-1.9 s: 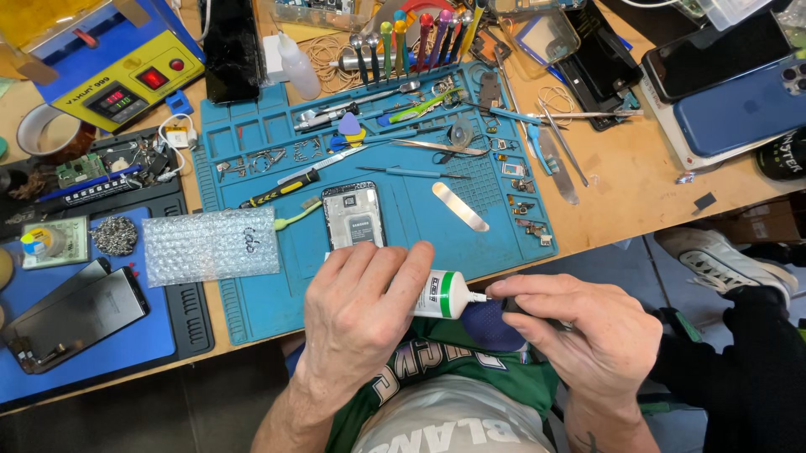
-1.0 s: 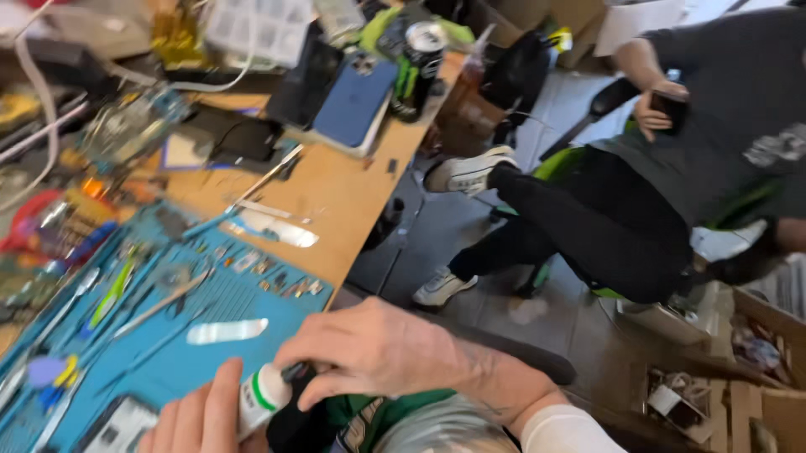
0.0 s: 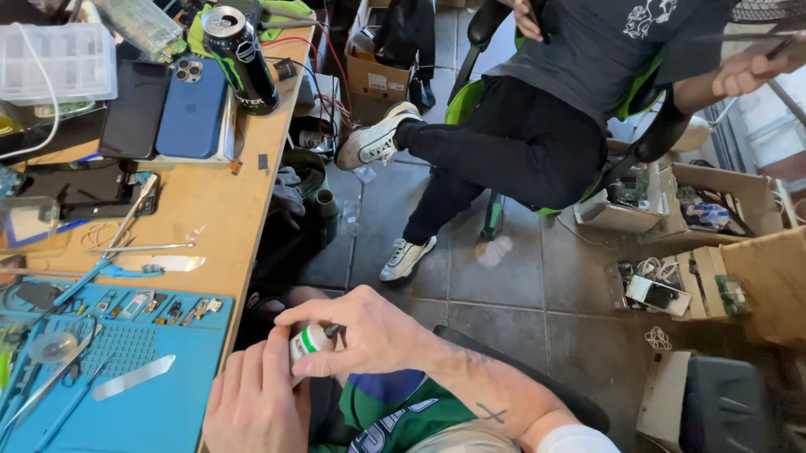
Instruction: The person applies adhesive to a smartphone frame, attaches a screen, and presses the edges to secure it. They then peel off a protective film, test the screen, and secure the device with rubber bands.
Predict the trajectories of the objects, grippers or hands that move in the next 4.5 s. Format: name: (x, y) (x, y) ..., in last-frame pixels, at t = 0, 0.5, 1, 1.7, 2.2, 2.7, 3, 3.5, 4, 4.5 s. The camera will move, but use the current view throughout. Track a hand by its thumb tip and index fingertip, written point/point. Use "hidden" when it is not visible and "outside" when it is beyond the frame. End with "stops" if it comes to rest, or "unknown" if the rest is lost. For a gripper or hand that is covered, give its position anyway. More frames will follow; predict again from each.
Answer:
white and green glue tube: (304, 347) (231, 217) (201, 221) (190, 224) stops
small black glue cap: (334, 332) hidden hidden (249, 216) stops
left hand: (303, 355)/(281, 331) outside outside outside outside outside outside outside outside outside
right hand: (299, 375)/(282, 328) (278, 217)/(274, 204) (241, 215)/(239, 199) (238, 252)/(227, 225) (284, 291)/(307, 312) (161, 388)/(182, 392) (96, 441)/(112, 445) (96, 445)/(111, 436) (118, 437)/(118, 422) (121, 398)/(105, 395)

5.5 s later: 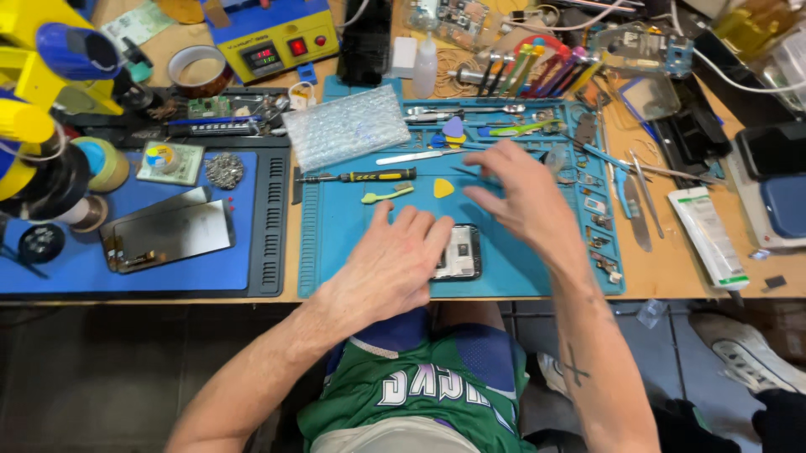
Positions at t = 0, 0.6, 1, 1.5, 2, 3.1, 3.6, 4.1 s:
smartphone frame with exposed battery: (443, 253) (428, 251) (428, 251) (428, 251) (428, 251) (428, 251) (429, 244) (440, 247)
black replacement screen with white label and red tabs: (164, 204) (164, 204) (164, 204) (164, 204) (203, 192) (402, 304) (365, 213) (403, 265)
grey-backed phone screen with flex cable: (171, 235) (171, 235) (195, 228) (213, 220) (187, 230) (156, 214) stops
left hand: (420, 289)/(445, 235) (253, 260)/(263, 224) (200, 264)/(198, 215) (205, 255)/(210, 222) (194, 256)/(194, 222) (359, 310)/(342, 302) (382, 282)/(362, 231) (395, 276)/(372, 237)
right hand: (475, 196)/(470, 171) (566, 264)/(554, 281) (557, 263)/(553, 271) (288, 308)/(275, 274) (207, 212)/(203, 221) (429, 317)/(434, 300) (486, 271)/(486, 241) (446, 280)/(440, 247)

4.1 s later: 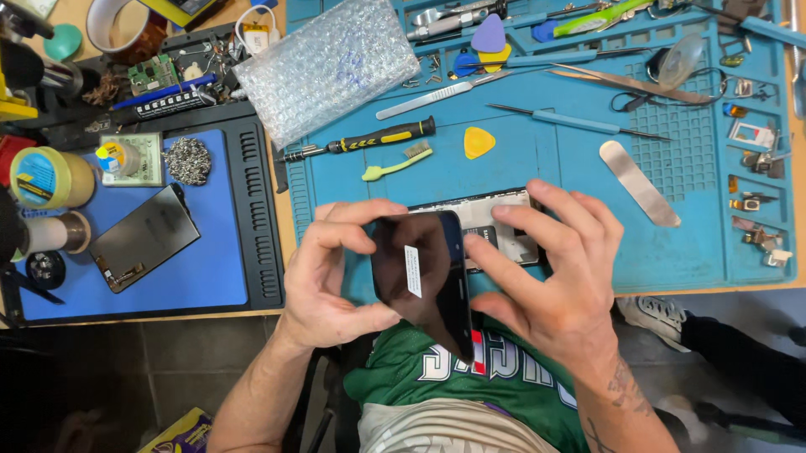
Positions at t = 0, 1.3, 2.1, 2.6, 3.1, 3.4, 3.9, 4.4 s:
black replacement screen with white label and red tabs: (422, 277) (440, 229) (470, 211) (473, 206) (455, 212) (449, 213) (421, 225) (400, 231)
left hand: (408, 305)/(367, 259) (409, 310)/(395, 205) (429, 286)/(433, 195) (431, 279)/(436, 193) (432, 275)/(436, 195) (434, 267)/(436, 193) (441, 271)/(435, 196) (435, 296)/(418, 190)
right hand: (478, 316)/(470, 251) (511, 252)/(483, 256) (488, 325)/(472, 277) (484, 333)/(471, 267) (474, 328)/(458, 258) (491, 329)/(468, 263) (472, 321)/(456, 247) (508, 346)/(490, 270)

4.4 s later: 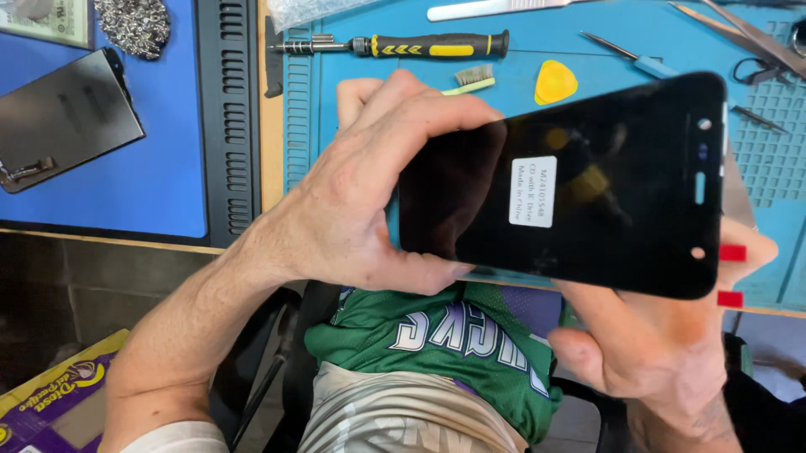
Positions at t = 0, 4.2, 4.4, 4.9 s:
black replacement screen with white label and red tabs: (559, 189) (534, 166) (532, 169) (513, 173)
left hand: (471, 272)/(489, 130) (451, 243)/(483, 132) (461, 241)/(496, 128) (460, 244)/(493, 131)
right hand: (561, 351)/(533, 249) (596, 206)/(627, 195) (782, 287)/(696, 172) (612, 251)/(620, 218)

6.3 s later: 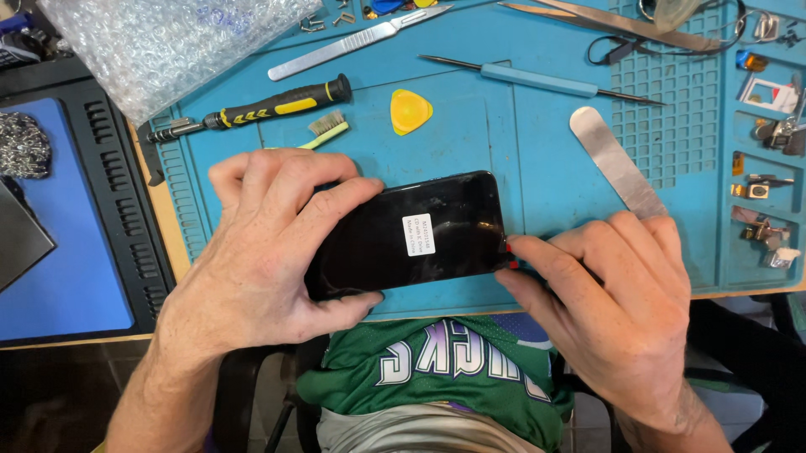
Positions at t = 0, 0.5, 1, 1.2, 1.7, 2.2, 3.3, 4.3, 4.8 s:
smartphone frame with exposed battery: (409, 237) (409, 237) (409, 237) (409, 237) (399, 233) (395, 268) (376, 296) (365, 347) (366, 330)
black replacement screen with white label and red tabs: (407, 235) (405, 235) (395, 234) (395, 234) (401, 225) (398, 256) (379, 284) (368, 336) (362, 303)
left hand: (378, 301)/(371, 194) (377, 302)/(373, 194) (349, 316)/(310, 223) (219, 376)/(230, 346) (400, 281)/(354, 215) (392, 300)/(370, 266) (324, 314)/(325, 319) (245, 443)/(283, 396) (259, 450)/(277, 399)
right hand: (496, 266)/(521, 255) (493, 280)/(518, 252) (531, 269)/(548, 243) (612, 282)/(611, 318) (537, 304)/(548, 286) (462, 328)/(553, 204) (436, 312)/(446, 281) (448, 341)/(467, 306) (453, 316)/(468, 270)

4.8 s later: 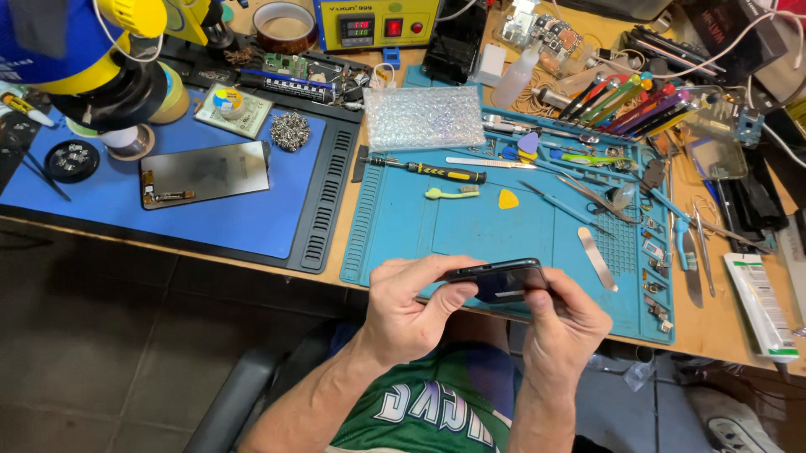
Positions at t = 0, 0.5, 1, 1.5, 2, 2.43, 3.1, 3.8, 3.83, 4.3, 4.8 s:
smartphone frame with exposed battery: (494, 282) (530, 280) (535, 268) (531, 263) (514, 260) (506, 258) (506, 260) (478, 327) (483, 324) (490, 286) (491, 281)
black replacement screen with white label and red tabs: (494, 267) (530, 276) (535, 264) (532, 259) (515, 256) (507, 255) (506, 257) (480, 322) (484, 320) (490, 285) (492, 280)
left hand: (474, 291)/(481, 275) (507, 285)/(518, 276) (520, 271)/(529, 273) (522, 270)/(528, 263) (506, 266)/(512, 254) (481, 256)/(488, 248) (477, 261)/(477, 252) (468, 353)/(456, 338) (474, 356)/(461, 340) (517, 302)/(522, 291) (528, 300)/(526, 289)
right hand: (532, 297)/(537, 280) (554, 286)/(552, 276) (542, 278)/(554, 266) (542, 275)/(557, 266) (533, 273)/(539, 269) (522, 271)/(533, 263) (519, 278)/(543, 269) (512, 328)/(511, 312) (514, 326)/(514, 308) (537, 300)/(525, 243) (523, 291)/(518, 263)

